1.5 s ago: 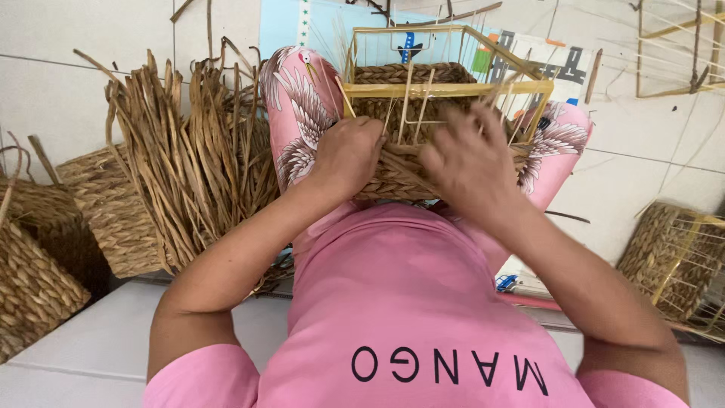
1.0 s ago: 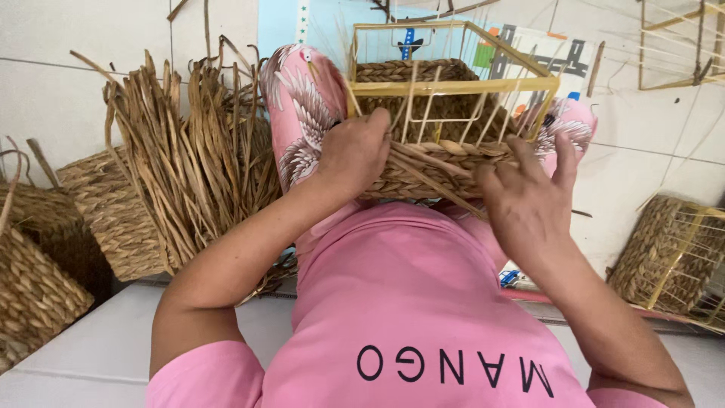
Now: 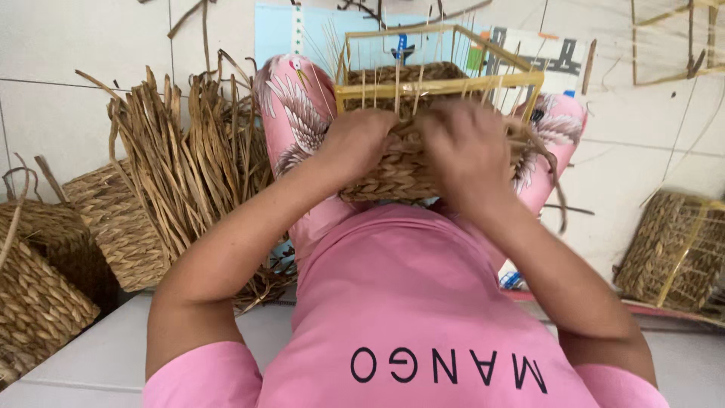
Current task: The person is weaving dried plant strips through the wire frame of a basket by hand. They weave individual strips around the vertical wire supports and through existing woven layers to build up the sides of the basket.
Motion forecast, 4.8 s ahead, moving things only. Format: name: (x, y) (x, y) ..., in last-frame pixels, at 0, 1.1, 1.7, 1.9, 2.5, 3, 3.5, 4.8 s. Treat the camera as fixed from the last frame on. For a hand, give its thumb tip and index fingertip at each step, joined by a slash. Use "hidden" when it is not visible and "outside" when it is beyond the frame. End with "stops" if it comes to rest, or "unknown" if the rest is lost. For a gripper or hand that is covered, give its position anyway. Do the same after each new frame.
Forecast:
long brown dried plant strip: (532, 138) (408, 179) (520, 93) (513, 93) (447, 199) stops
short brown dried plant strip: (406, 131) (410, 142) (417, 154) (412, 159) (438, 140) (437, 140) (448, 141) (463, 145)
left hand: (391, 138)/(386, 135) (389, 131)/(386, 133) (406, 138)/(406, 132) (405, 139)/(403, 137) (394, 140)/(400, 136) (397, 132)/(400, 133) (216, 87)/(207, 79) (205, 183)/(201, 189)
right hand: (436, 138)/(426, 115) (425, 149)/(425, 141) (434, 135)/(438, 128) (424, 151)/(416, 140) (442, 144)/(445, 132) (455, 148)/(462, 143) (464, 149)/(480, 146) (492, 140)/(509, 130)

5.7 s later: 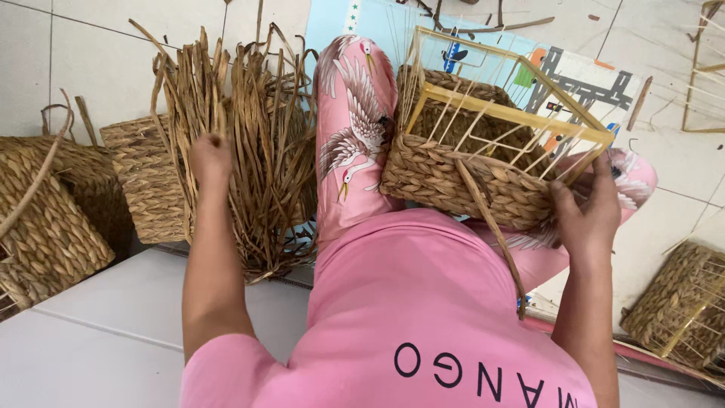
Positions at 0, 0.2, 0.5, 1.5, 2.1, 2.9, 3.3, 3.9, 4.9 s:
wire-frame basket with partly woven sides: (487, 130) (485, 126) (484, 121) (496, 132) (501, 131) (502, 128) (496, 129) stops
long pale dried plant strip: (217, 122) (103, 71) (291, 81) (547, 233) (606, 220) (586, 192) (584, 196) (551, 253) (563, 247)
long brown dried plant strip: (492, 222) (492, 222) (492, 222) (492, 222) (510, 235) (478, 201) (490, 161) (574, 176) (542, 267)
short brown dried plant strip: (515, 177) (515, 177) (515, 177) (515, 177) (491, 162) hidden hidden hidden (550, 205)
left hand: (226, 138)/(223, 144) (164, 92)/(161, 103) (411, 150)/(401, 147) (453, 178)/(451, 175) (475, 160)/(467, 152) (472, 141)/(472, 139) (477, 158)/(477, 145) (479, 152)/(483, 142) (466, 147)/(472, 140)
right hand: (557, 184)/(593, 151) (556, 175)/(597, 140) (520, 177)/(584, 151) (679, 274)/outside (514, 184)/(522, 184) (497, 174)/(499, 156) (510, 181)/(509, 173) (471, 187)/(476, 184) (490, 158)/(499, 153)

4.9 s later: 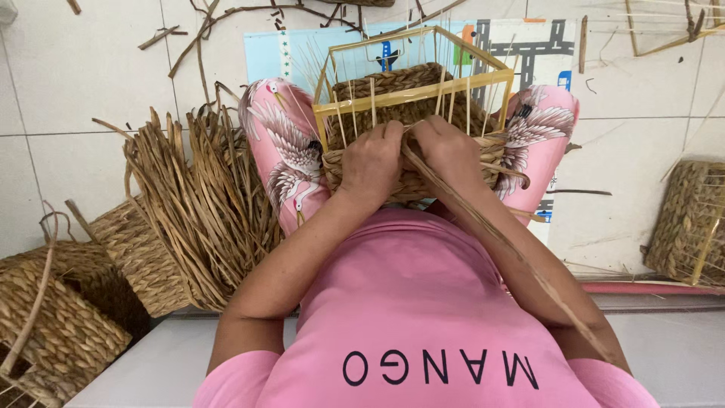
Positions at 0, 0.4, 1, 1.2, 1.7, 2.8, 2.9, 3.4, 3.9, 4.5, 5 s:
long pale dried plant strip: (510, 211) (512, 211) (430, 170) (428, 169) (435, 175) (454, 185) (457, 185) (453, 182) (459, 192) (457, 198) (428, 180)
long brown dried plant strip: (498, 236) (497, 236) (439, 270) (424, 260) (374, 236) (389, 162) (392, 156) (454, 132) (495, 136) (528, 155) (515, 180)
short brown dried plant strip: (501, 170) (503, 179) (502, 182) (425, 154) (432, 155) (452, 157) (454, 158) (447, 155) (467, 167) (464, 175) hidden
left hand: (391, 143)/(393, 136) (396, 141)/(401, 129) (406, 140)/(399, 131) (404, 135)/(399, 126) (406, 133)/(397, 131) (415, 140)/(400, 124) (415, 146)/(397, 118) (396, 139)/(398, 136) (397, 134)/(407, 115) (401, 132)/(412, 118) (398, 128)/(414, 115)
right hand: (413, 147)/(419, 140) (422, 143)/(419, 142) (431, 142)/(437, 128) (440, 140)/(448, 137) (452, 142)/(462, 140) (489, 146)/(499, 135) (491, 142)/(497, 129) (486, 135)/(490, 139) (562, 140)/(555, 132) (570, 164)/(568, 161) (428, 145)/(424, 136)

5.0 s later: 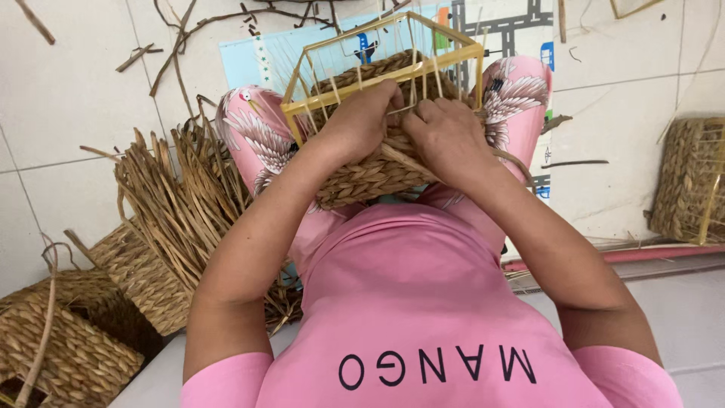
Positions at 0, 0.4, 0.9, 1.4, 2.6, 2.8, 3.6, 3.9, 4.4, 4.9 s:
long pale dried plant strip: (417, 168) (437, 177) (528, 179) (478, 85) (479, 58) (479, 58) (466, 130) (437, 138) (504, 153) (448, 155)
long brown dried plant strip: (504, 156) (415, 128) (510, 156) (422, 160) (438, 207) (437, 205) (425, 146) (443, 93) (432, 120) (491, 103)
left hand: (379, 119)/(394, 103) (395, 131)/(402, 122) (391, 125)/(400, 117) (399, 130)/(394, 126) (396, 138)/(402, 132) (399, 135)/(397, 132) (403, 130)/(406, 123) (412, 122)/(408, 119) (400, 123)/(399, 113) (409, 127)/(409, 125)
right hand: (411, 132)/(406, 124) (419, 140)/(423, 132) (424, 158)/(427, 154) (411, 131)/(404, 116) (447, 145)/(443, 132) (450, 134)/(446, 108) (441, 162)/(447, 158) (456, 105)/(453, 98) (420, 131)/(411, 122) (461, 113)/(480, 63)

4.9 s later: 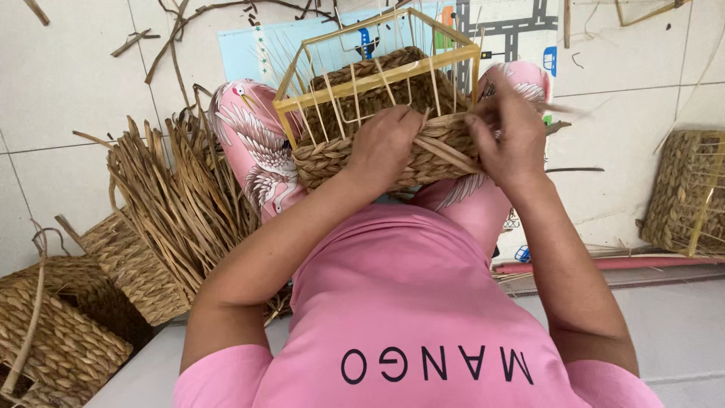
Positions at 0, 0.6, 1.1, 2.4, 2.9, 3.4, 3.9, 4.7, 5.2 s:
wire-frame basket with partly woven sides: (381, 104) (378, 104) (378, 107) (373, 105) (368, 105) (369, 104) (372, 103) (369, 103) (366, 108)
long pale dried plant strip: (453, 156) (437, 143) (513, 64) (462, 118) (463, 119) (462, 130) (471, 126) (462, 135) (523, 57)
long brown dried plant strip: (498, 107) (492, 115) (573, 126) (457, 157) (455, 151) (528, 100) (508, 102) (570, 150) (572, 129)
left hand: (415, 127)/(415, 126) (422, 129)/(427, 120) (429, 112)/(426, 112) (428, 124)/(427, 122) (444, 125)/(445, 112) (440, 126)/(438, 121) (441, 112)/(442, 101) (446, 111)/(446, 100) (452, 107)/(451, 102)
right hand: (468, 116)/(490, 66) (448, 171)/(452, 155) (468, 106)/(473, 102) (475, 127)/(477, 92) (465, 164)/(473, 146) (493, 92)/(481, 88) (477, 134)/(503, 68) (474, 146)/(480, 132) (460, 121)/(466, 109)

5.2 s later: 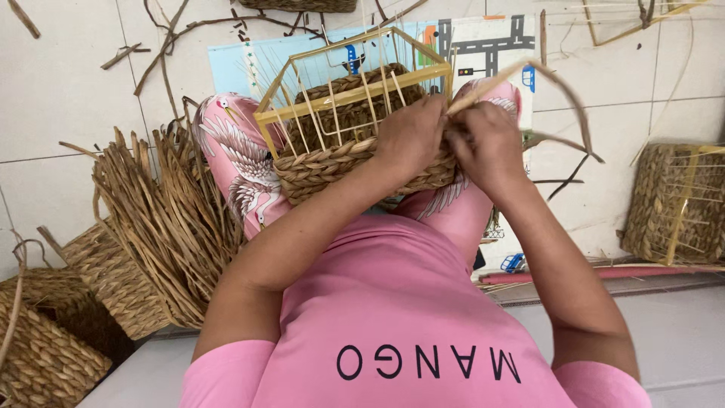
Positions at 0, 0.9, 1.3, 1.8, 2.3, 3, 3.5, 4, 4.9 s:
wire-frame basket with partly woven sides: (360, 116) (361, 118) (363, 118) (363, 118) (360, 114) (347, 125) (378, 158) (383, 125) (378, 111)
long pale dried plant strip: (510, 73) (494, 35) (514, 56) (444, 75) (563, 121) (555, 118) (459, 251) (387, 155) (363, 131)
long brown dried plant strip: (555, 141) (487, 161) (488, 160) (491, 165) (508, 189) (468, 134) (472, 322) (426, 217) (365, 174)
left hand: (443, 117)/(442, 113) (438, 122)/(445, 121) (439, 120)/(442, 118) (440, 121)/(440, 119) (463, 114)/(467, 103) (455, 120)/(456, 112) (361, 254)/(374, 243) (248, 195)/(269, 193) (259, 147)/(260, 141)
right hand: (450, 131)/(456, 119) (463, 99)/(456, 87) (468, 99)/(466, 98) (498, 90)/(495, 62) (646, 107)/(609, 112) (470, 134)/(472, 122) (528, 40)/(520, 41) (544, 33)/(539, 41) (495, 87)/(511, 61)

